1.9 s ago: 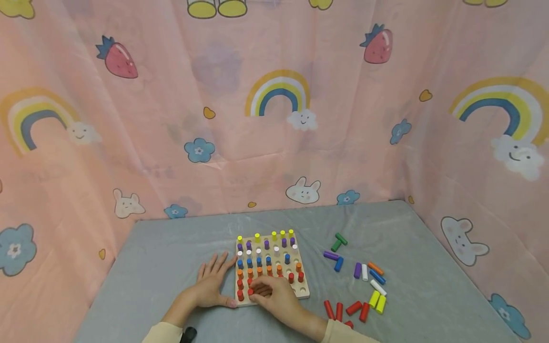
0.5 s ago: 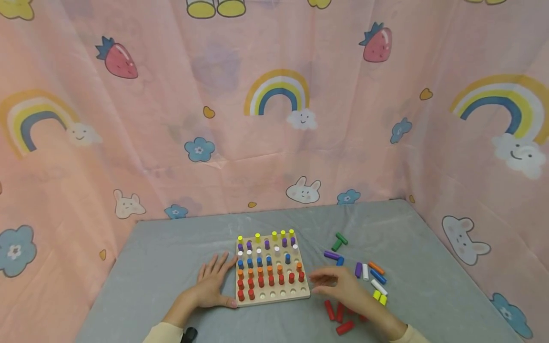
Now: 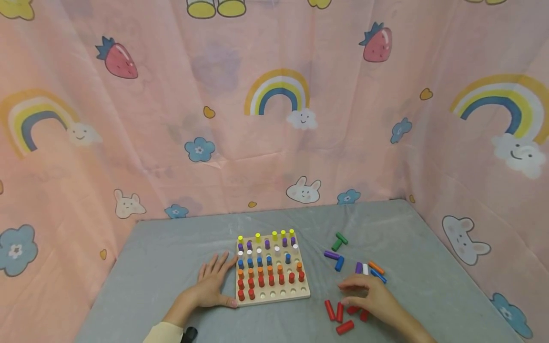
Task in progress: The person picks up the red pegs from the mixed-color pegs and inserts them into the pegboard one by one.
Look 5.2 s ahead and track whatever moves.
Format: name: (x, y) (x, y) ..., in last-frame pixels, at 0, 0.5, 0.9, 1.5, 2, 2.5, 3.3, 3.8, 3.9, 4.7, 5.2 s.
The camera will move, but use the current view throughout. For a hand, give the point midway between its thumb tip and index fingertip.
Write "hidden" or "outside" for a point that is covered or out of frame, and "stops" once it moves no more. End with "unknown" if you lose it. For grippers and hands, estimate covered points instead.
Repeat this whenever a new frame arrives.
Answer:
red peg: (353, 310) (354, 307) (354, 307) (352, 301) (353, 301) (349, 290) (318, 282) (300, 283) (299, 283) (281, 288) (273, 288)
right hand: (346, 291) (353, 302) (354, 304) (352, 302) (352, 302) (350, 291) (319, 282) (302, 284) (300, 284) (282, 288) (274, 287)

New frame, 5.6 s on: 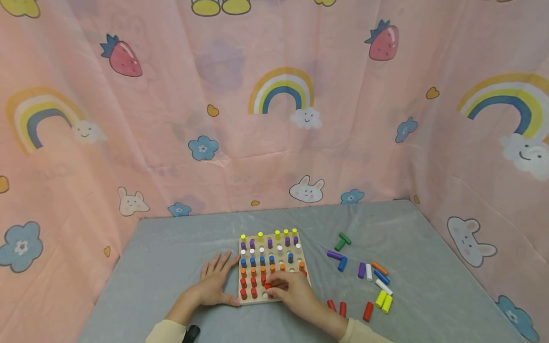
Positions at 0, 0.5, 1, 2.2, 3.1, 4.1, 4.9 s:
right hand: (273, 286) (270, 286) (270, 288) (297, 283) (364, 301) stops

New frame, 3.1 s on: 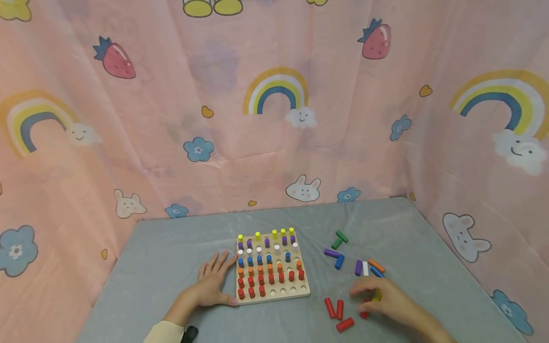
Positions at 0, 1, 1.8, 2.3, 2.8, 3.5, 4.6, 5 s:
red peg: (365, 313) (363, 301) (362, 299) (362, 297) (357, 290) (341, 284) (308, 279) (300, 279)
right hand: (360, 299) (361, 298) (360, 296) (360, 296) (358, 292) (341, 285) (310, 280) (301, 280)

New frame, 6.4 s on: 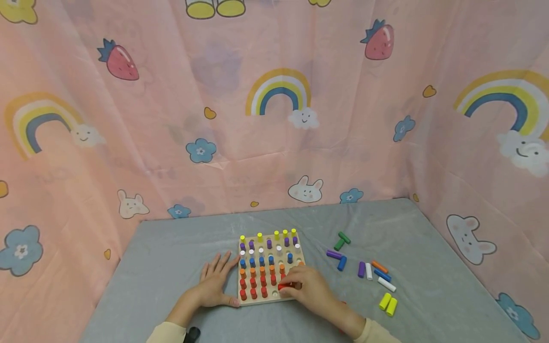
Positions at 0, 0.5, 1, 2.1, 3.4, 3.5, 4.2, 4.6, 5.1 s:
red peg: (285, 286) (280, 289) (278, 289) (274, 287) (275, 290) stops
right hand: (286, 287) (281, 289) (279, 288) (278, 285) (279, 289) (280, 289) (280, 287) (284, 286) (298, 285)

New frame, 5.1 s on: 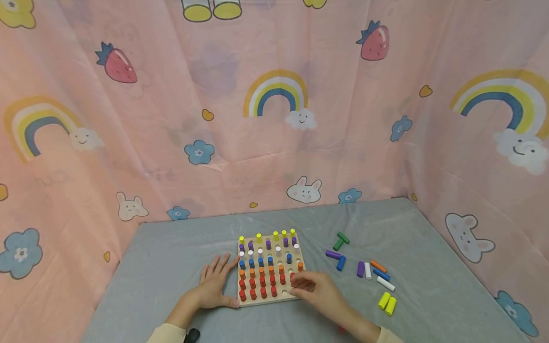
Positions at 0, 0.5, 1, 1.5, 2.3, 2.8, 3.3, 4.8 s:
red peg: (341, 310) (341, 310) (341, 310) (341, 310) (338, 310) (338, 309) (338, 305) (338, 299)
right hand: (297, 285) (315, 284) (330, 287) (342, 299) (344, 306) (344, 306) (342, 301) (339, 299)

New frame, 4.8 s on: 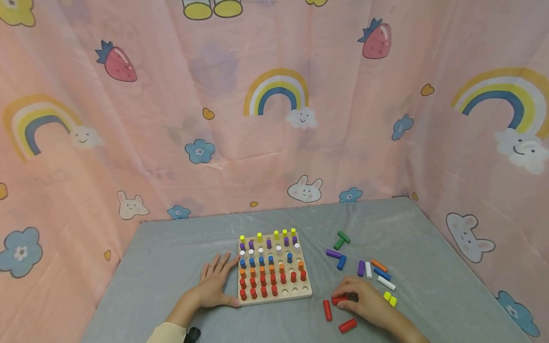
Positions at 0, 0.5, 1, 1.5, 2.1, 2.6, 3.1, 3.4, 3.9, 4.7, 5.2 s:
red peg: (339, 299) (336, 292) (325, 289) (315, 288) (307, 287) (301, 285) (298, 282) (295, 283) (290, 284) stops
right hand: (339, 298) (337, 293) (327, 289) (317, 287) (309, 288) (304, 287) (301, 284) (300, 284) (294, 285) stops

